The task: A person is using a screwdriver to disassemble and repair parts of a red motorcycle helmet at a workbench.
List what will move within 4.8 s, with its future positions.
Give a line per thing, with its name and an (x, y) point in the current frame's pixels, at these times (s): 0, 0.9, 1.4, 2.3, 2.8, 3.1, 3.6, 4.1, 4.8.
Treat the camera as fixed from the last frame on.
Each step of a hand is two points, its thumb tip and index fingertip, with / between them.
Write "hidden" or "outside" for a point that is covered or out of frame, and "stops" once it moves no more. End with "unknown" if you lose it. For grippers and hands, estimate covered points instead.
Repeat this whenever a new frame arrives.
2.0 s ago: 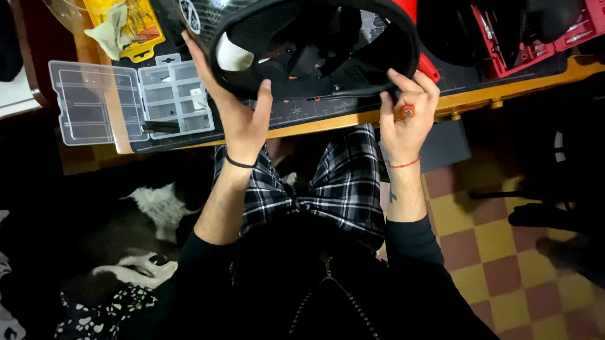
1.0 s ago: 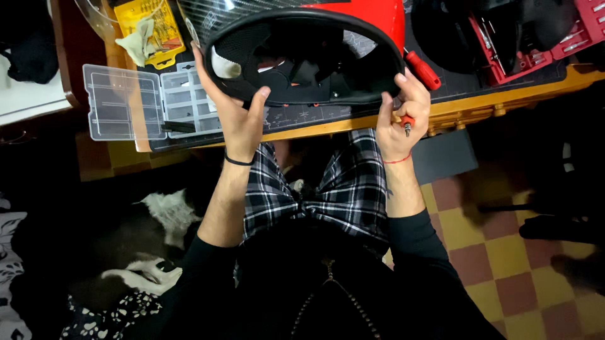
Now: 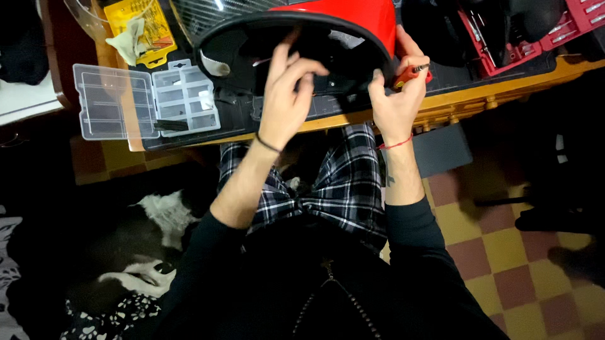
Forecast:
red and carbon-pattern motorcycle helmet: (291, 40) (303, 39) (304, 39) (290, 47) (298, 35) stops
red and yellow screwdriver: (408, 75) (408, 76) (411, 76) (408, 83) (411, 97) (354, 110) (264, 122) stops
right hand: (381, 75)/(395, 71) (383, 76)/(395, 73) (379, 70)/(394, 75) (376, 72)/(396, 79) (386, 84)/(402, 93) (345, 110)/(351, 103) (261, 124)/(262, 112) (258, 126)/(257, 115) (257, 125)/(257, 115)

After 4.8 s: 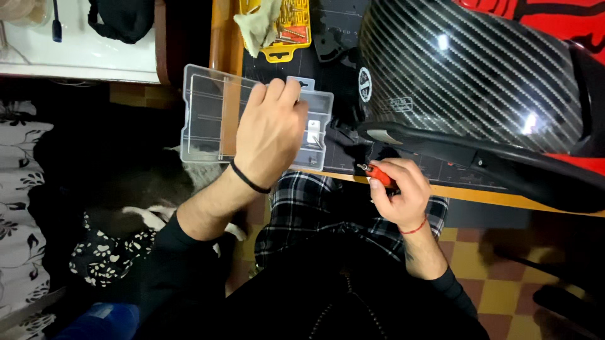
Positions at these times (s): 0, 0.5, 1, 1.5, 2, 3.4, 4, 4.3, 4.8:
red and yellow screwdriver: (379, 175) (378, 174) (377, 175) (385, 181) (440, 217) (485, 225) (501, 214) (515, 221) (543, 206)
small metal screw: hidden hidden hidden (334, 169) (408, 211) (450, 197) (468, 196) (467, 186) (489, 177)
left hand: (304, 110)/(300, 110) (304, 105)/(305, 109) (311, 104)/(307, 110) (345, 171)/(330, 165) (406, 209)/(410, 209) (451, 198)/(450, 194) (466, 199)/(471, 190) (460, 187)/(467, 182) (481, 177)/(485, 174)
right hand: (371, 176)/(373, 162) (372, 176)/(373, 162) (370, 177)/(371, 163) (380, 184)/(382, 170) (438, 219)/(447, 209) (485, 237)/(501, 221) (506, 226)/(519, 206) (522, 238)/(535, 216) (531, 223)/(567, 197)

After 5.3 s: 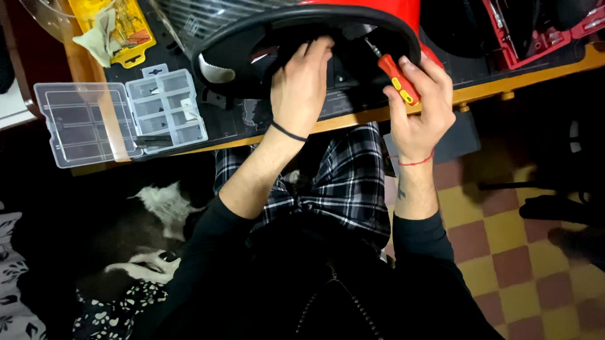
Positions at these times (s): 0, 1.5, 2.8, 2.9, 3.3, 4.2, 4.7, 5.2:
red and carbon-pattern motorcycle helmet: (297, 38) (304, 23) (298, 27) (296, 27) (298, 28) (292, 29) stops
left hand: (329, 55)/(330, 45) (331, 44)/(338, 34) (320, 54)/(341, 45) (319, 54)/(337, 45) (324, 59)/(346, 49) (330, 54)/(340, 54) (324, 58)/(348, 44) (323, 55)/(339, 38)

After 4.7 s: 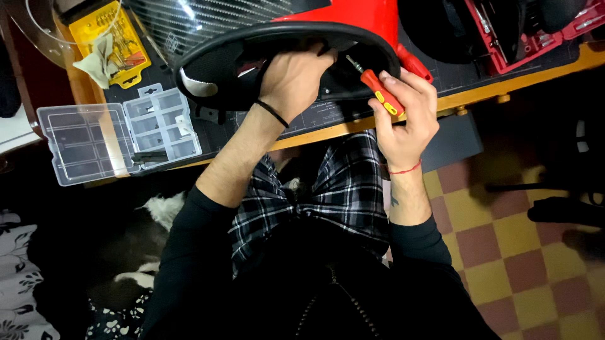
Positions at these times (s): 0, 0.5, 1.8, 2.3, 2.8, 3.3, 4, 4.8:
red and carbon-pattern motorcycle helmet: (276, 45) (275, 44) (283, 41) (288, 41) (287, 39) (288, 38) (282, 38) (279, 40)
red and yellow screwdriver: (377, 90) (377, 91) (384, 84) (386, 82) (387, 83) (388, 82) (385, 84) (382, 84)
left hand: (312, 70)/(335, 56) (313, 67)/(326, 51) (314, 58)/(313, 63) (319, 61)/(318, 73) (313, 63)/(325, 67) (314, 58)/(327, 57) (308, 66)/(322, 52) (318, 67)/(321, 73)
right hand: (371, 97)/(386, 83) (370, 98)/(385, 84) (378, 93)/(393, 79) stops

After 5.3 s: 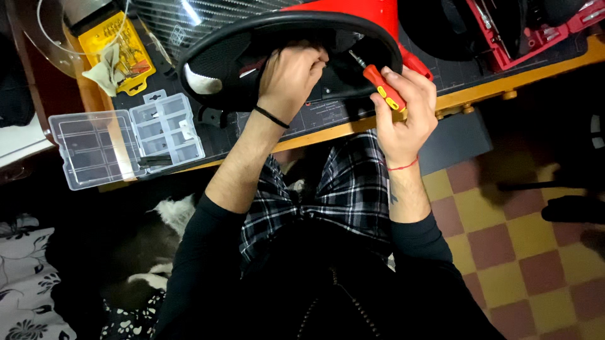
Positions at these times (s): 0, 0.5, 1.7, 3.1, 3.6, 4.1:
left hand: (319, 63)/(324, 62) (320, 63)/(323, 65) (324, 58)/(315, 65) (314, 71)/(321, 69) (314, 75)/(328, 68) (313, 70)/(325, 70)

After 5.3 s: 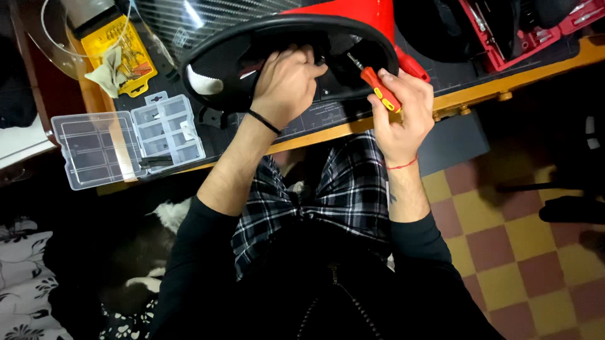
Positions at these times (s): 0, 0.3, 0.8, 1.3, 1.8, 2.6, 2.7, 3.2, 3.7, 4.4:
left hand: (310, 76)/(326, 71) (312, 73)/(324, 70) (311, 72)/(324, 69) (306, 75)/(325, 67) (316, 72)/(326, 71) (314, 70)/(320, 65) (316, 70)/(320, 66) (300, 69)/(321, 61) (307, 69)/(327, 66) (317, 67)/(314, 66)

